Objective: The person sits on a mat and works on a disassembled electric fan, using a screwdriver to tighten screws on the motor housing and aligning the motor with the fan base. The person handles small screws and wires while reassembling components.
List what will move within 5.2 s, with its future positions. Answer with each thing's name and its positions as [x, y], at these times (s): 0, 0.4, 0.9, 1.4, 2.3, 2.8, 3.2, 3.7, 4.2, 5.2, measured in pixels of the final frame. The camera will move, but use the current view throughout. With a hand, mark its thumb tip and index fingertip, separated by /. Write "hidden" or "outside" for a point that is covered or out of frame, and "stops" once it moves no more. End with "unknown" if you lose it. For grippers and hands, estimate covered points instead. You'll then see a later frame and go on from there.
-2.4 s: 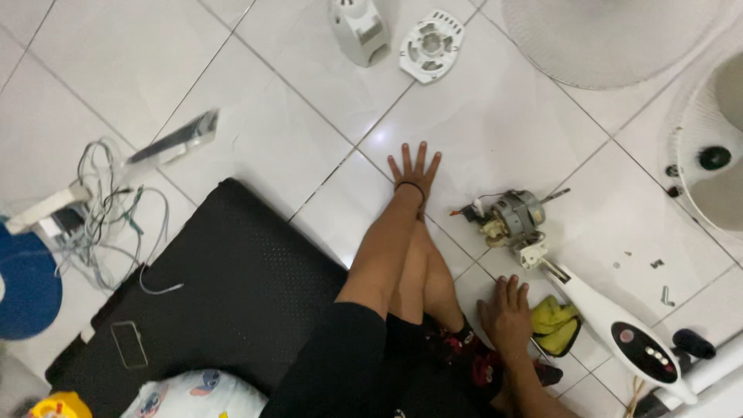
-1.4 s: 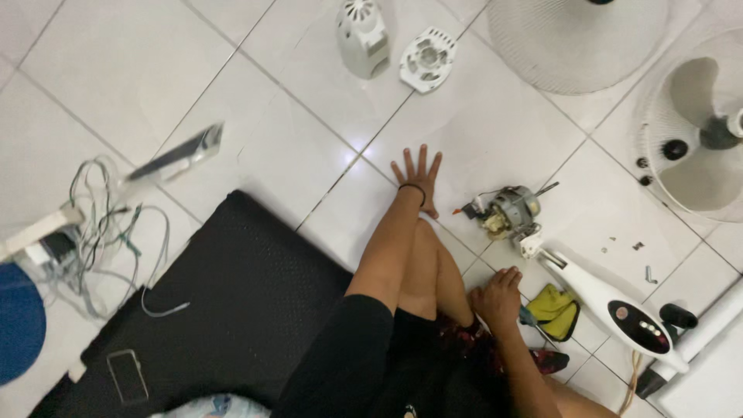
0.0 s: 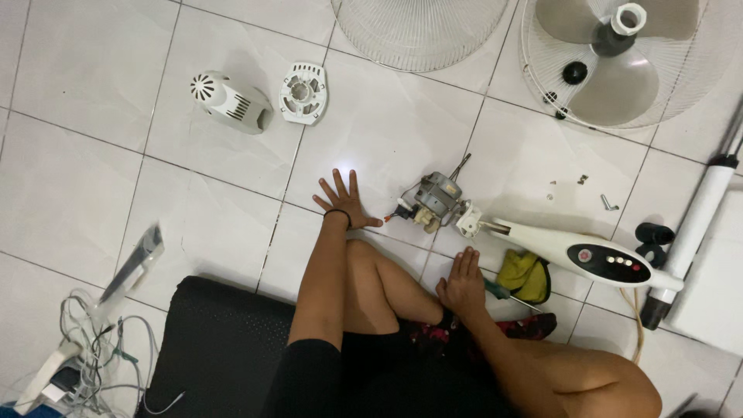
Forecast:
white slotted motor front plate: [303, 93] [303, 93] [303, 93] [302, 96] [382, 101] [359, 108] stops
white vented motor cover: [232, 102] [232, 102] [232, 102] [232, 102] [232, 102] [232, 102] [243, 103] [317, 88] [301, 122] [301, 122]
wire fan grille with black center cap: [420, 17] [420, 17] [420, 17] [420, 17] [420, 17] [420, 17] [420, 17] [420, 17] [420, 17] [358, 6]
right hand: [444, 280]/[462, 253] [458, 253]/[464, 240] [414, 171]/[421, 136] [319, 132]/[307, 96] [400, 138]/[400, 106] [222, 154]/[203, 94] [249, 123]/[214, 110] [322, 103]/[311, 77] [359, 92]/[367, 60] [373, 103]/[357, 69]

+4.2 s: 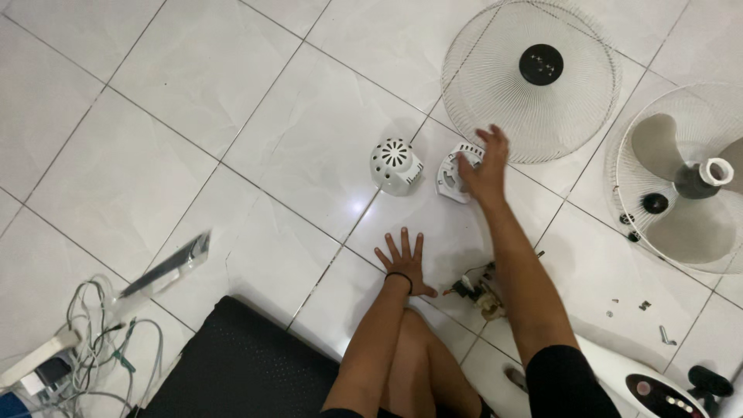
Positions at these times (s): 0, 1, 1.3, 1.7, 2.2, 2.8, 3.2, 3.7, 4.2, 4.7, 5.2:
wire fan grille with black center cap: [534, 75] [478, 75] stops
left hand: [437, 299]/[419, 233] [441, 293]/[422, 227] [439, 292]/[420, 226] [439, 290]/[423, 225] [623, 52]/[634, 23] [607, 2]/outside [601, 8]/outside [584, 106]/[586, 87] [551, 211]/[548, 212] [539, 401]/[528, 381] [513, 380]/[515, 382]
right hand: [459, 156]/[479, 130] [465, 167]/[461, 133] [462, 172]/[473, 136] [590, 201]/[600, 180] [606, 209]/[631, 179] [598, 214]/[616, 189] [597, 211]/[614, 186] [599, 218]/[619, 193] [594, 324]/[603, 308] outside outside

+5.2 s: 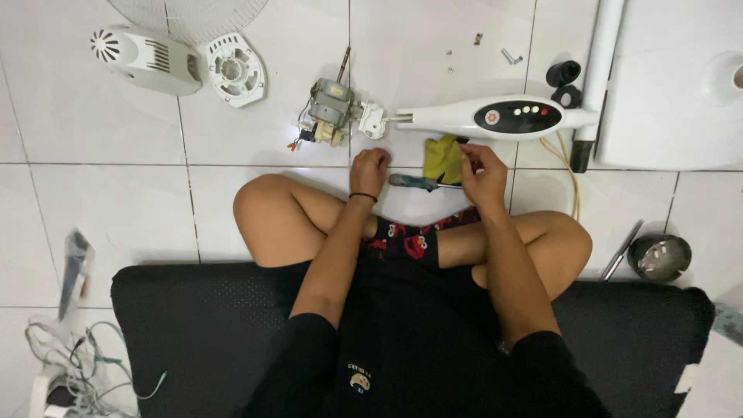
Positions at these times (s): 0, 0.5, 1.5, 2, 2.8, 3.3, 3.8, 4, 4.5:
tiny metal fastener: hidden hidden hidden hidden [397, 190] [396, 192] [399, 196] [398, 200] [390, 212]
left hand: [385, 159]/[385, 158] [393, 161]/[394, 157] [386, 186]/[390, 177] [394, 217]/[402, 204] [390, 189]/[397, 171] [388, 195]/[395, 177] [390, 205]/[396, 183] [394, 216]/[395, 186] [385, 225]/[382, 215]
right hand: [464, 154]/[464, 146] [472, 0]/outside [426, 202]/[427, 196] [407, 231]/[410, 224] [398, 198]/[405, 199] [396, 198]/[403, 194] [398, 199]/[406, 195] [399, 201]/[407, 199] [394, 207]/[403, 205]

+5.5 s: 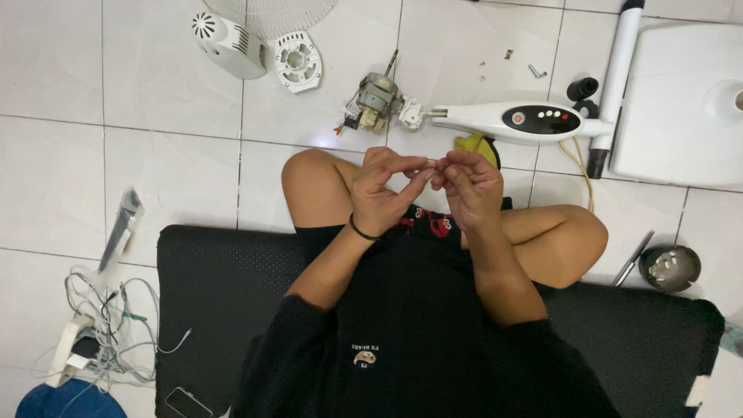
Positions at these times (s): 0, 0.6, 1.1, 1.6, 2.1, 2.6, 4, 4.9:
left hand: [428, 173]/[423, 160] [432, 176]/[425, 162] [433, 180]/[427, 163] [435, 182]/[431, 159] [435, 183]/[429, 163] [316, 127]/[336, 119] [401, 170]/[394, 139] [425, 203]/[434, 159]
right hand: [452, 171]/[452, 156] [447, 176]/[441, 168] [444, 178]/[439, 172] [446, 180]/[441, 175] [449, 180]/[444, 176] [507, 129]/[495, 132] [433, 152]/[423, 154] [432, 205]/[433, 196]

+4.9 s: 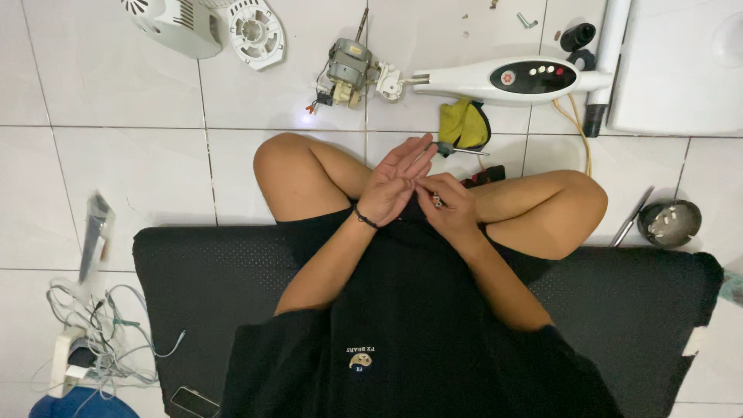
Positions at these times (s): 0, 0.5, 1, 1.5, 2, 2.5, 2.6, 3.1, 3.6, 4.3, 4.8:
white fan neck with control panel: [509, 79] [509, 79] [509, 79] [509, 79] [509, 79] [509, 79] [509, 79] [496, 96] [476, 101] [467, 118] [465, 111]
tiny metal fastener: hidden hidden [424, 184] [421, 174] [419, 163] hidden hidden hidden hidden hidden hidden
left hand: [411, 188]/[417, 140] [410, 196]/[425, 149] [421, 184]/[425, 180] [417, 176]/[421, 177] [414, 167]/[417, 161] [394, 147]/[393, 143] [380, 137]/[378, 136] [380, 131]/[378, 133] [388, 122]/[388, 120] [411, 146]/[409, 145] [385, 141]/[376, 132]
right hand: [419, 190]/[419, 181] [417, 198]/[418, 187] [428, 189]/[429, 179] [428, 184]/[424, 171] [424, 167]/[426, 161] [426, 136]/[437, 99] [431, 124]/[441, 75] [438, 115]/[433, 85] [431, 128]/[423, 97] [433, 153]/[422, 127] [427, 147]/[410, 113]

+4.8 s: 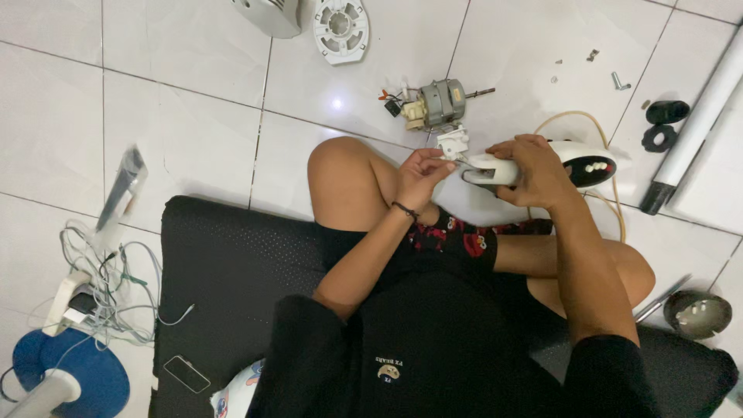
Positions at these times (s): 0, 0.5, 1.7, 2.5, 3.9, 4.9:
white fan neck with control panel: [551, 167] [559, 159] [586, 157] [586, 157] [561, 157] [568, 163]
metal fan motor with white bracket: [435, 104] [435, 104] [435, 104] [425, 112] [405, 107] [418, 115]
left hand: [450, 168]/[441, 156] [454, 155]/[445, 146] [484, 179]/[485, 159] [439, 138]/[440, 150] [451, 120]/[449, 108] [468, 152]/[469, 147]
right hand: [499, 192]/[492, 154] [505, 183]/[502, 151] [503, 188]/[503, 177] [574, 148]/[576, 144] [577, 136]/[580, 134] [519, 159]/[522, 154]

